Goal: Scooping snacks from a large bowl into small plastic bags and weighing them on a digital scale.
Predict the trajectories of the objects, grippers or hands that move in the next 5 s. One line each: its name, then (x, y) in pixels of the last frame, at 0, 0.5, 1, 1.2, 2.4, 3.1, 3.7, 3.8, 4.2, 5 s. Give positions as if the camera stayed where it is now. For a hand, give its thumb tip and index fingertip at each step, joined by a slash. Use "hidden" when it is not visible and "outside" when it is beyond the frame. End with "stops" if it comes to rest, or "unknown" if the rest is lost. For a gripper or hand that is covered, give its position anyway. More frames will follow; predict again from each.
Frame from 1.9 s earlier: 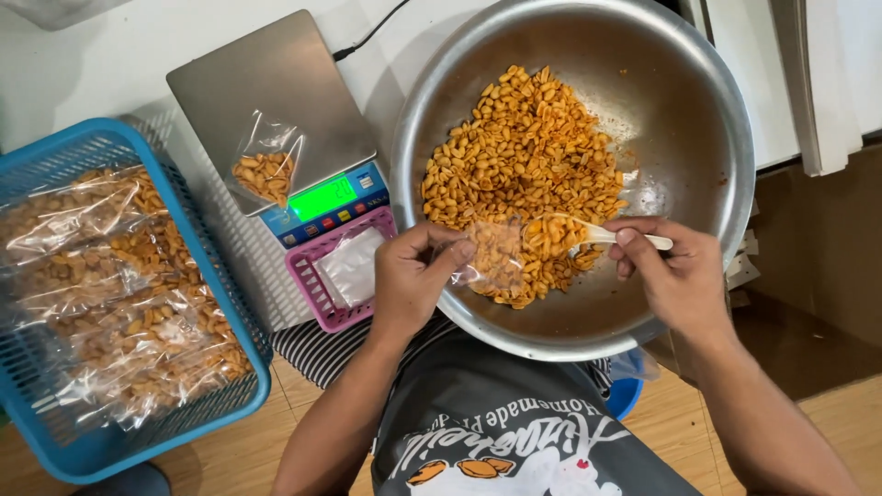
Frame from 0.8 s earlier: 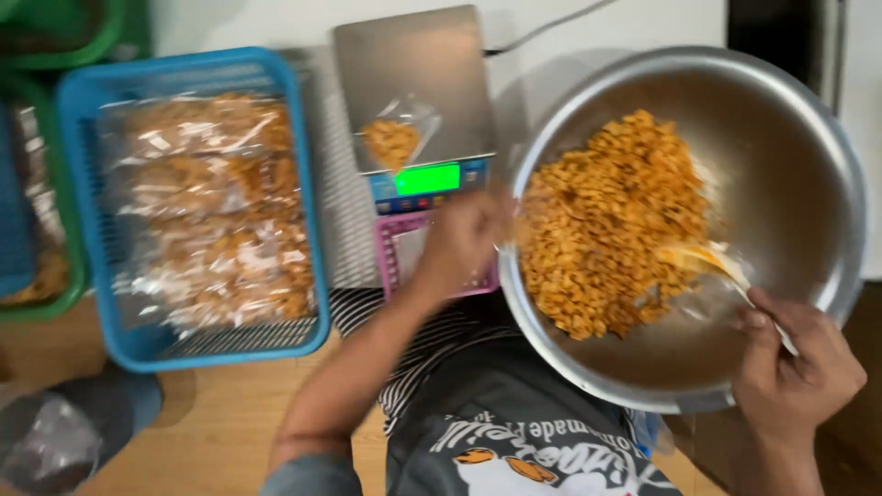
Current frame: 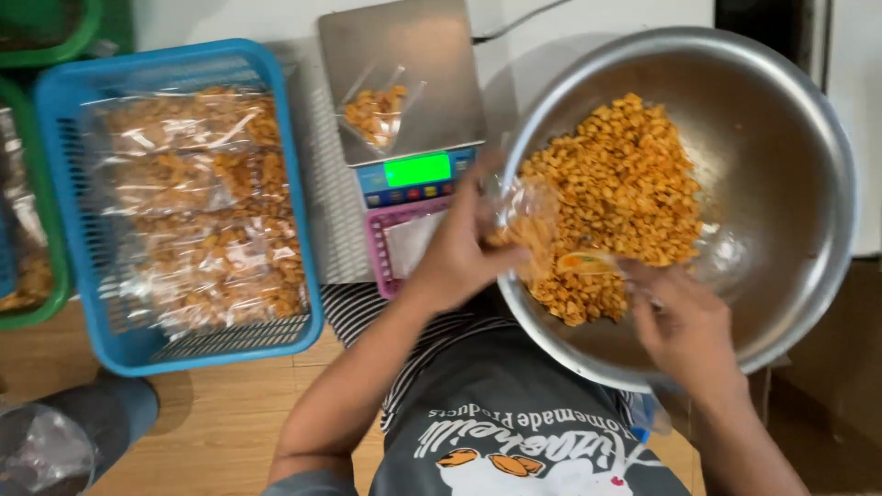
small clear snack bag: (524, 227) (595, 284) (598, 296) (601, 304) (393, 121) stops
small clear snack bag: (376, 110) (376, 110) (376, 110) (376, 110) (490, 191) (590, 284) (589, 297) (587, 301) stops
left hand: (530, 254)/(499, 155) (600, 292)/(610, 255) (596, 287)/(607, 271) (600, 287)/(617, 281) (501, 218)/(460, 150) (608, 286)/(612, 254) (598, 274)/(613, 265) (600, 267)/(611, 264) (599, 272)/(609, 272) (598, 278)/(609, 271)
right hand: (636, 291)/(621, 268) (627, 317)/(605, 300) (633, 312)/(611, 292) (637, 311)/(615, 294) (625, 297)/(618, 275) (627, 315)/(606, 294) (628, 310)/(604, 290) (626, 311)/(605, 292) (624, 311)/(604, 298) (629, 300)/(610, 276)

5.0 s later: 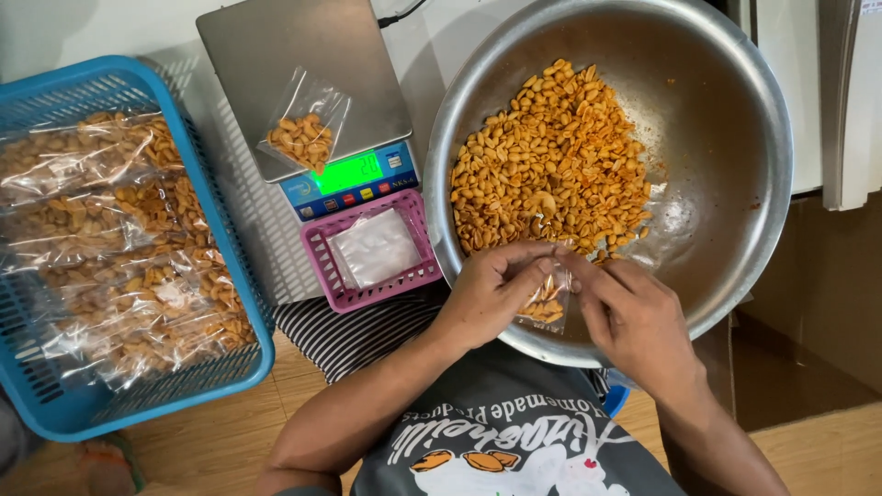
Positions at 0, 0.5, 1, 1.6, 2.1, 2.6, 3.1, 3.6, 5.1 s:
white plastic soup spoon: hidden (579, 258) (560, 253) hidden hidden hidden hidden (578, 250) (550, 236)
small clear snack bag: (306, 128) (306, 128) (298, 95) (532, 272) (534, 278) (539, 286) (536, 301) (388, 260) hidden
small clear snack bag: (546, 293) (305, 100) (301, 108) (295, 117) stops
left hand: (550, 266)/(561, 256) (312, 69)/(308, 105) (315, 122)/(249, 70) (542, 282)/(548, 225) (535, 272)/(550, 251) (544, 279)/(556, 271) (542, 270)/(545, 293) (393, 253)/(404, 253) (384, 267)/(367, 278)
right hand: (585, 281)/(564, 259) (607, 267)/(602, 236) (582, 265)/(577, 251) (572, 295)/(549, 278) (573, 297)/(545, 279) (578, 296)/(555, 278) (572, 291)/(554, 266) (612, 255)/(610, 223) (558, 233)/(547, 230)

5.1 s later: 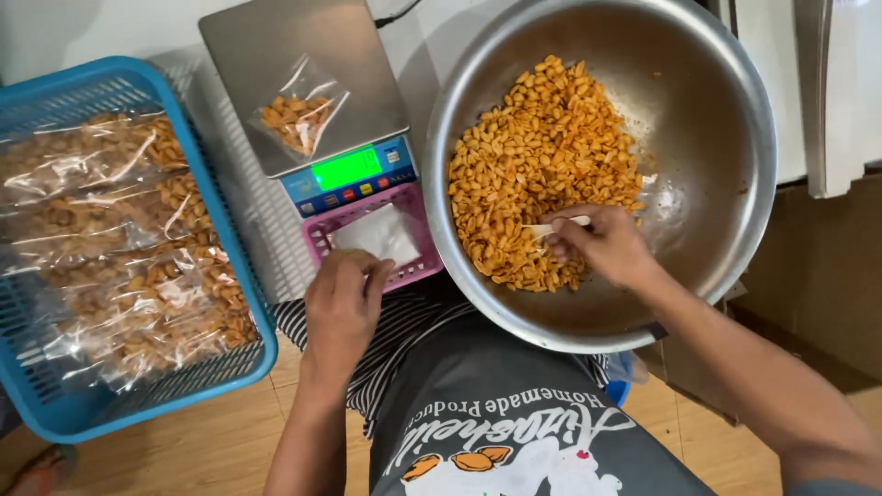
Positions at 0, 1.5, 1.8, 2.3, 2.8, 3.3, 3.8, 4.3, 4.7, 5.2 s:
white plastic soup spoon: (551, 227) (640, 230) (629, 236) (625, 233) (652, 204) (628, 207) (609, 194) (602, 189) (627, 194) (503, 170)
small clear snack bag: (299, 113) (299, 113) (299, 113) (299, 113) (299, 113) (105, 152) (4, 296) (70, 281) (59, 284) (43, 289)
small clear snack bag: hidden (520, 250) (527, 257) (538, 238) (314, 78) (304, 115) stops
left hand: (391, 259)/(374, 270) (514, 247)/(506, 239) (518, 257)/(516, 241) (559, 266)/(559, 229) (328, 42)/(318, 78) (82, 115)/(61, 117) outside (11, 314)/(37, 262) (56, 285)/(53, 285) (383, 251)/(362, 243)
right hand: (559, 224)/(548, 221) (684, 223)/(669, 216) (667, 227)/(654, 226) (667, 278)/(658, 271) (701, 225)/(695, 224) (670, 219)/(660, 213) (645, 198)/(636, 190) (633, 191)/(627, 185) (660, 202)/(655, 194) (523, 193)/(525, 206)

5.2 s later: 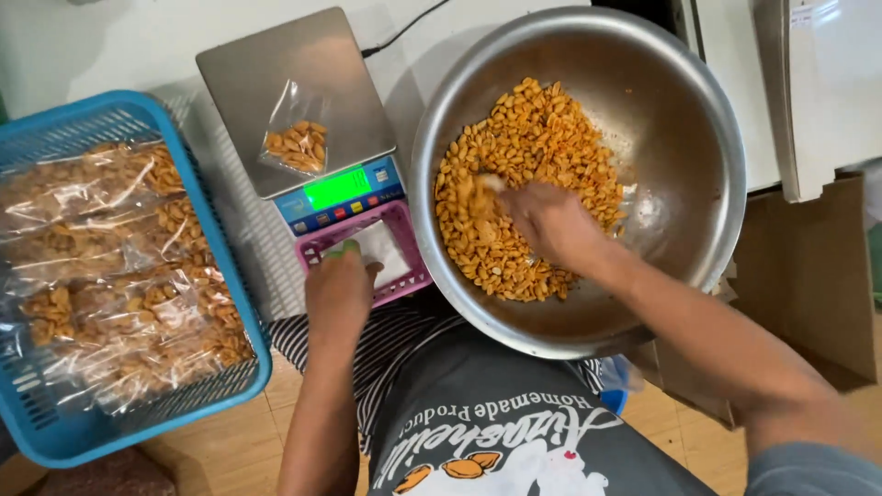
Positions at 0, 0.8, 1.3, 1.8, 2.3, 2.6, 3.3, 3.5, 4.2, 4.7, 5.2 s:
white plastic soup spoon: (492, 186) (542, 245) (574, 250) (613, 251) (649, 212) (615, 218) (539, 219) (523, 220) (585, 203) (554, 231) (633, 184)
small clear snack bag: (295, 136) (295, 136) (295, 136) (295, 136) (295, 136) (295, 136) (330, 189) (382, 247) (525, 251) (528, 220) (503, 224)
small clear snack bag: hidden (357, 310) (450, 273) (519, 254) (522, 249) (311, 119) (290, 136) stops
left hand: (379, 268)/(359, 260) (376, 292)/(344, 314) (454, 269)/(466, 262) (507, 252)/(506, 240) (544, 278)/(548, 236) (342, 117)/(300, 92) (339, 226)/(234, 174) (391, 286)/(313, 207) (531, 280)/(526, 215) (506, 213)/(523, 191) (507, 252)/(494, 172)
right hand: (512, 208)/(515, 220) (553, 250)/(542, 249) (613, 248)/(598, 242) (657, 250)/(641, 239) (705, 246)/(682, 247) (658, 230)/(650, 224) (554, 219)/(550, 214) (542, 217)/(530, 214) (641, 235)/(621, 243) (578, 227)/(566, 229) (685, 188)/(668, 183)

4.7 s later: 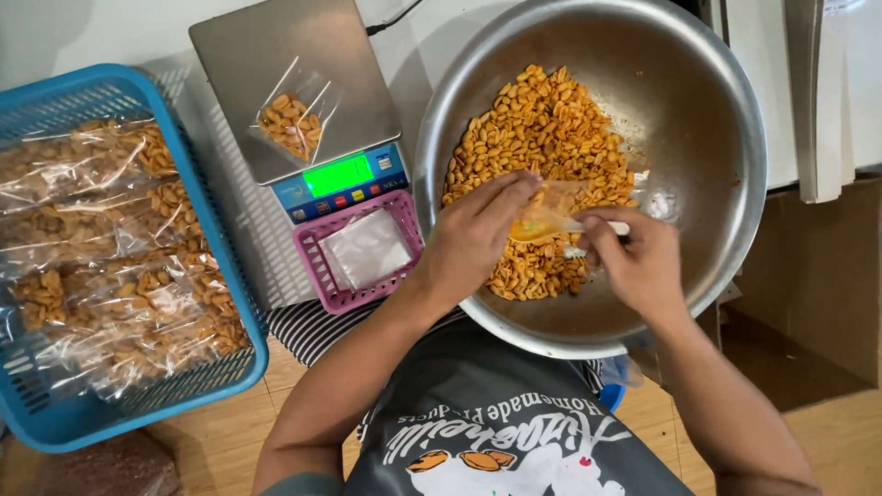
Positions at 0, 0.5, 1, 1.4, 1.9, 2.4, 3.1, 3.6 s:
white plastic soup spoon: (565, 225) (654, 180) (660, 188) (603, 226) (511, 216) (546, 214) (539, 213) (529, 231)
small clear snack bag: (540, 214) (514, 216) (504, 230) (311, 85) (304, 120) stops
small clear snack bag: (294, 117) (294, 117) (294, 117) (314, 122) (281, 167) (416, 220) (452, 219) (441, 222)
left hand: (517, 205)/(536, 183) (517, 246)/(507, 162) (496, 216)/(509, 220) (316, 66)/(301, 94) (311, 193)/(174, 149) (433, 248)/(376, 157) (462, 251)/(436, 173) (453, 249)/(430, 181)
right hand: (590, 222)/(577, 223) (709, 186)/(692, 180) (709, 231)/(701, 219) (640, 244)/(631, 231) (530, 212)/(520, 210) (566, 212)/(559, 209) (561, 213)/(550, 210) (561, 219)/(548, 222)

